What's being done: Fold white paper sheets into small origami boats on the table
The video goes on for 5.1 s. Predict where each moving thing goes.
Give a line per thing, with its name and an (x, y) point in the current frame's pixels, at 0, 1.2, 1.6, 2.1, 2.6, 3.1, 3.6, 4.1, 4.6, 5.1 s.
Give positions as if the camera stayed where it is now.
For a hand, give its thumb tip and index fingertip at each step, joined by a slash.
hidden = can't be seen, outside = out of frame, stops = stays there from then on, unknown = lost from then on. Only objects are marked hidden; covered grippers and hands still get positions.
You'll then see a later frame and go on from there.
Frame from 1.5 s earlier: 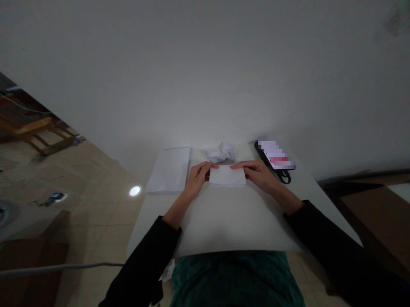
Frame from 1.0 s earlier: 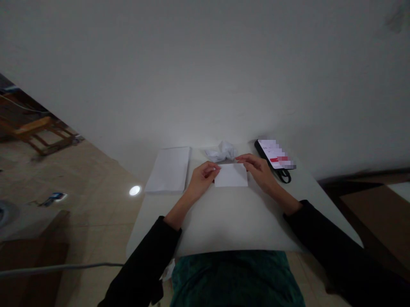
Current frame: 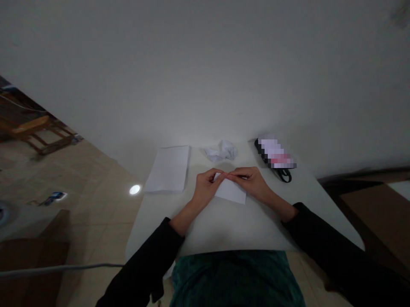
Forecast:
folded white paper sheet: (231, 188) (232, 176) (235, 172) (235, 175) (230, 191) (228, 204) (226, 210) (224, 219) (222, 213) (220, 210)
left hand: (226, 175)/(226, 176) (220, 168)/(221, 174) (229, 177)/(218, 157) (222, 177)/(229, 174) (213, 197)/(225, 186) (217, 220)/(222, 213) (211, 216)/(214, 211) (213, 234)/(221, 228) (220, 231)/(219, 234) (219, 228)/(216, 237)
right hand: (226, 177)/(225, 179) (236, 164)/(235, 166) (242, 160)/(241, 162) (239, 162)/(240, 165) (231, 173)/(233, 180) (222, 185)/(223, 188) (244, 225)/(226, 216) (245, 251)/(230, 232) (239, 225)/(239, 229) (233, 214)/(235, 220)

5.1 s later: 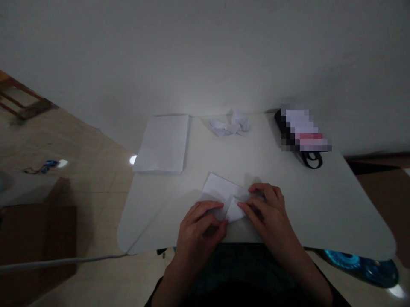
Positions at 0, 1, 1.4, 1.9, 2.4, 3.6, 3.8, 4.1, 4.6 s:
left hand: (224, 220)/(221, 230) (225, 218)/(232, 213) (224, 219)/(233, 212) (226, 219)/(235, 212) (226, 217)/(236, 210) (229, 215)/(234, 211) stops
right hand: (242, 204)/(244, 209) (237, 199)/(245, 208) (237, 200)/(245, 208) (235, 200)/(246, 208) (237, 228)/(232, 222) (234, 245)/(220, 232) (234, 241)/(219, 229) (241, 237)/(225, 226) (256, 219)/(245, 206)

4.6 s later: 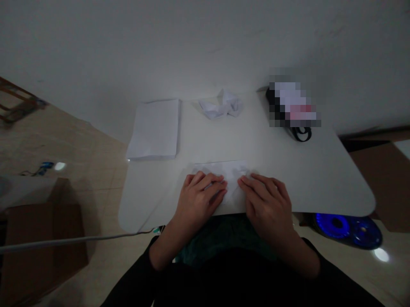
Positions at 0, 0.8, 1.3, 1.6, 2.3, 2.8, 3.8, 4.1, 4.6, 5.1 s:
folded white paper sheet: (222, 177) (221, 176) (220, 175) (221, 176) (218, 193) (216, 183) stops
left hand: (225, 191)/(226, 186) (222, 196)/(227, 184) (217, 196)/(228, 184) (216, 197)/(227, 184) (208, 214)/(217, 211) (211, 190)/(207, 190) (212, 185)/(207, 186) stops
right hand: (247, 192)/(237, 181) (237, 199)/(227, 189) (241, 198)/(230, 189) (236, 213)/(221, 206) (241, 202)/(222, 197) (233, 200)/(215, 192) (246, 211)/(221, 203) (244, 212)/(221, 205) (238, 211)/(219, 204) (232, 212)/(217, 202)

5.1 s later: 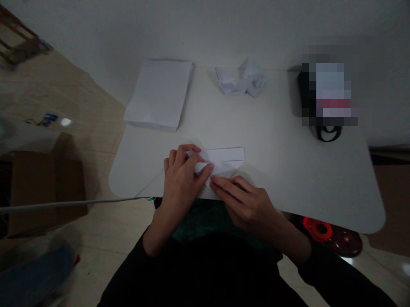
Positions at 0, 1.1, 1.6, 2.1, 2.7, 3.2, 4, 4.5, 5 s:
folded white paper sheet: (215, 164) (211, 163) (211, 164) (213, 163) (218, 133) (226, 121) (224, 120) (224, 121) (228, 122)
left hand: (208, 166)/(203, 165) (205, 205)/(216, 196) (202, 217)/(217, 208) (206, 206)/(214, 190) (219, 144)/(220, 149) (221, 134)/(223, 133) (215, 126)/(209, 113) (195, 113)/(200, 114) (220, 120)/(213, 101)
right hand: (226, 200)/(211, 186) (217, 185)/(207, 189) (218, 184)/(207, 189) (217, 184)/(205, 187) (228, 149)/(224, 158) (236, 138)/(232, 150) (233, 137)/(220, 143) (237, 137)/(222, 143) (241, 137)/(226, 143)

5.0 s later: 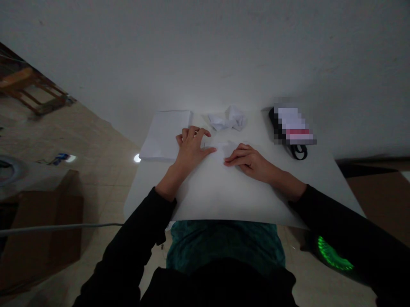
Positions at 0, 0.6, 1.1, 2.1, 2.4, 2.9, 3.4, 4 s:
folded white paper sheet: (222, 151) (222, 153) (224, 153) (223, 156) (223, 157) (223, 161) (223, 163) (225, 165)
left hand: (216, 150)/(209, 137) (221, 160)/(223, 144) (223, 163)/(220, 143) (215, 162)/(221, 155) (214, 164)/(222, 158) (219, 165)/(219, 149) (220, 166)/(222, 154) (224, 177)/(224, 165)
right hand: (234, 162)/(223, 168) (232, 160)/(222, 156) (226, 158)/(228, 142) (229, 159)/(222, 155) (227, 162)/(220, 158) (226, 152)/(223, 150) (224, 158)/(223, 160) (231, 172)/(223, 168)

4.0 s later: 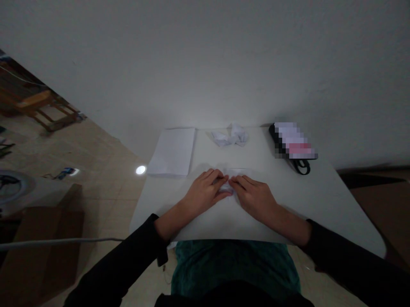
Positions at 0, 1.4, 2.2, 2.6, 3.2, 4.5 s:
folded white paper sheet: (231, 180) (233, 169) (235, 144) (230, 178) (230, 179) (228, 182)
left hand: (230, 192)/(230, 180) (233, 157)/(223, 161) (232, 147)/(231, 152) (224, 173)/(221, 164) (233, 191)/(232, 170) (231, 190)/(237, 167)
right hand: (237, 187)/(228, 183) (241, 179)/(239, 177) (242, 150)/(242, 147) (232, 175)/(232, 170) (232, 172)/(231, 172) (234, 184)/(224, 177)

